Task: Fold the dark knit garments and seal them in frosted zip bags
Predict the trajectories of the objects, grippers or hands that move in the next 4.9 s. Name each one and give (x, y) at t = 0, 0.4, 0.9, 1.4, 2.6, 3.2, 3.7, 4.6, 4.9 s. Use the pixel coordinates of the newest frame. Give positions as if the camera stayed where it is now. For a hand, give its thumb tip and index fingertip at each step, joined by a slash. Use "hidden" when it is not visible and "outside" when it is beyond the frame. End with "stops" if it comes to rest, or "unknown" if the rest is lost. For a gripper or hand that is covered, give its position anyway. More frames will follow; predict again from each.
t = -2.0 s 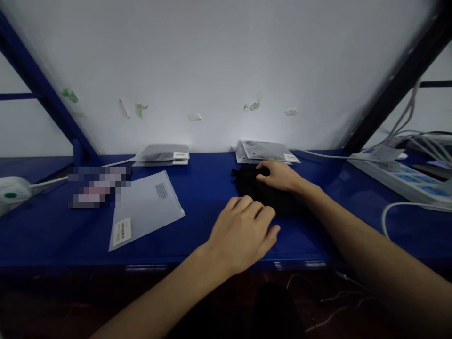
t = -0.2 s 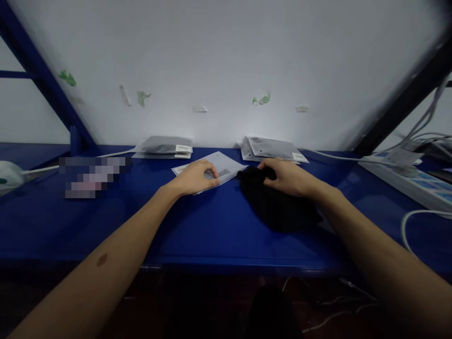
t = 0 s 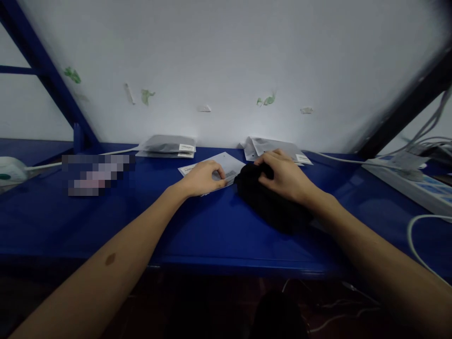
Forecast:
frosted zip bag: (215, 169) (215, 169) (222, 165) (221, 162) (219, 161) (222, 162) (227, 162) (221, 159) (221, 158)
black knit garment: (272, 198) (254, 196) (250, 199) (237, 188) (227, 164) (224, 169) (228, 168) hidden hidden
left hand: (227, 183)/(225, 182) (226, 186)/(230, 186) (227, 166)/(226, 170) (234, 174)/(233, 177) (214, 180)/(217, 179) (211, 175)/(204, 164) (214, 176)/(213, 167) (220, 163)/(217, 165) (216, 159)/(221, 162)
right hand: (263, 175)/(253, 171) (251, 172)/(237, 167) (239, 187)/(237, 187) (234, 183)/(227, 186) (221, 176)/(214, 181) (241, 172)/(234, 160) (249, 165)/(239, 161) (227, 165)/(220, 162) (223, 161)/(220, 161)

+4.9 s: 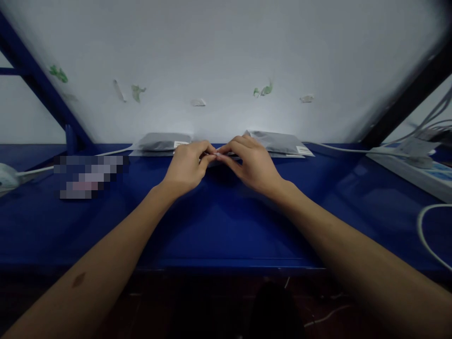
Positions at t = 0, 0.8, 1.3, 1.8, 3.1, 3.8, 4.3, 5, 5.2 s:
frosted zip bag: (216, 154) (214, 153) (216, 200) (216, 198) (165, 134) stops
black knit garment: hidden (215, 155) (216, 198) (216, 196) hidden hidden hidden hidden hidden
left hand: (213, 155)/(217, 158) (194, 120)/(197, 136) (212, 162)/(206, 167) (199, 163)/(199, 167) (231, 172)/(230, 171) (232, 174)/(232, 171) stops
right hand: (219, 157)/(216, 158) (257, 142)/(250, 140) (253, 147)/(246, 144) (248, 151)/(243, 151) (251, 158)/(252, 162) (249, 161)/(252, 163) (250, 161)/(252, 163) (289, 157)/(296, 150) (292, 153)/(291, 153)

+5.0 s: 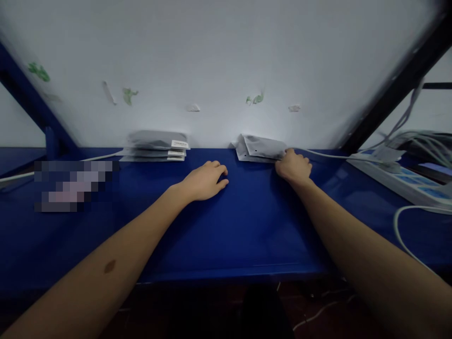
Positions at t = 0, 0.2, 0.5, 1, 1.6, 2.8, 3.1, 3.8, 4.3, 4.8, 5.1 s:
frosted zip bag: (268, 147) (268, 147) (267, 146) (234, 187) (229, 201) (223, 196) (222, 196) (222, 196) (223, 196) (230, 198) (233, 192)
black knit garment: hidden hidden hidden (233, 186) (232, 204) (227, 199) (225, 199) (225, 198) (226, 198) (234, 199) (246, 188)
left hand: (227, 182)/(227, 178) (227, 182)/(227, 177) (227, 182)/(227, 177) (217, 160)/(221, 155) (251, 187)/(242, 177) (242, 183)/(231, 172) (240, 182)/(229, 174) (240, 180)/(230, 175) (240, 179)/(231, 174) (246, 178)/(238, 168) (242, 179)/(234, 163)
right hand: (280, 163)/(286, 156) (283, 159)/(282, 158) (273, 160)/(277, 154) (224, 169)/(224, 174) (242, 165)/(245, 173) (247, 169)/(249, 171) (249, 172)/(248, 172) (249, 173)/(246, 172) (247, 170)/(245, 173) (236, 183)/(236, 182) (246, 171)/(253, 177)

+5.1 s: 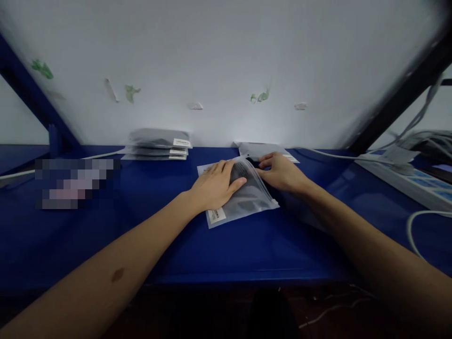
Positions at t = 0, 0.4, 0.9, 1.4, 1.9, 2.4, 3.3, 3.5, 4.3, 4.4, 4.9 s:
frosted zip bag: (235, 192) (210, 197) (193, 194) (134, 192) stops
black knit garment: (249, 188) (272, 175) (271, 178) (250, 183) (244, 183) (261, 174) (243, 176) (244, 176) (240, 176) stops
left hand: (245, 179)/(237, 163) (219, 181)/(224, 178) (222, 172)/(215, 176) (220, 165)/(219, 168) (233, 169)/(233, 173) (233, 178)/(226, 184) (214, 170)/(210, 172) (214, 170)/(209, 172) (201, 168)/(199, 164) (200, 167)/(199, 166) (191, 162)/(193, 166)
right hand: (249, 171)/(256, 177) (276, 162)/(283, 159) (259, 167)/(265, 171) (237, 187)/(242, 178) (242, 186)/(241, 178) (291, 152)/(302, 134) (278, 168)/(278, 171) (280, 168)/(280, 170) (286, 165)/(277, 158) (286, 165)/(278, 159) (291, 163)/(290, 162)

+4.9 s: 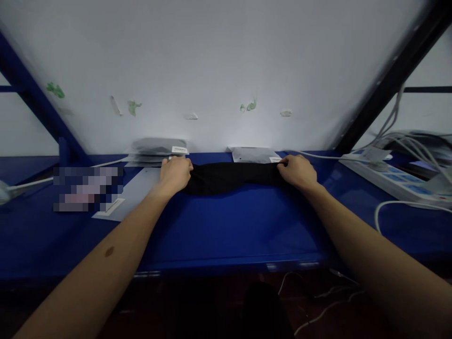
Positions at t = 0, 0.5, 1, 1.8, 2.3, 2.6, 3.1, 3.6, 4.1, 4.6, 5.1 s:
black knit garment: (234, 177) (237, 176) (244, 196) (241, 199) (242, 205) stops
left hand: (189, 166)/(191, 170) (197, 160)/(196, 162) (190, 219)/(193, 218) (188, 218)/(189, 221) (183, 219)/(184, 224) (191, 209)/(188, 216) (217, 190)/(214, 192) (223, 161)/(221, 160) (214, 170)/(211, 172) (215, 175)/(215, 170) (215, 175)/(212, 177)
right hand: (280, 165)/(280, 163) (278, 161)/(278, 159) (318, 205)/(305, 197) (312, 216)/(307, 217) (315, 219)/(313, 222) (318, 203)/(318, 216) (290, 189)/(283, 188) (275, 150)/(268, 149) (267, 168)/(262, 170) (269, 167)/(265, 170) (270, 166)/(268, 171)

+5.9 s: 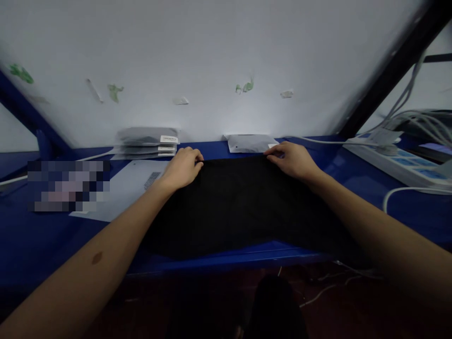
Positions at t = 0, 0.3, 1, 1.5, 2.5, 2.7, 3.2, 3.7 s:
black knit garment: (238, 203) (236, 195) (237, 200) (238, 201) (237, 194) stops
left hand: (200, 162)/(202, 162) (196, 151)/(198, 151) (206, 151)/(207, 160) (205, 169)/(203, 173) (202, 167)/(202, 168) (201, 167)/(201, 168) (195, 179)/(194, 183) (164, 234)/(171, 228)
right hand: (270, 156)/(265, 155) (273, 148)/(270, 147) (279, 144)/(274, 150) (271, 167)/(265, 166) (274, 164)/(268, 163) (273, 164)/(268, 163) (290, 164)/(285, 160) (325, 219)/(313, 211)

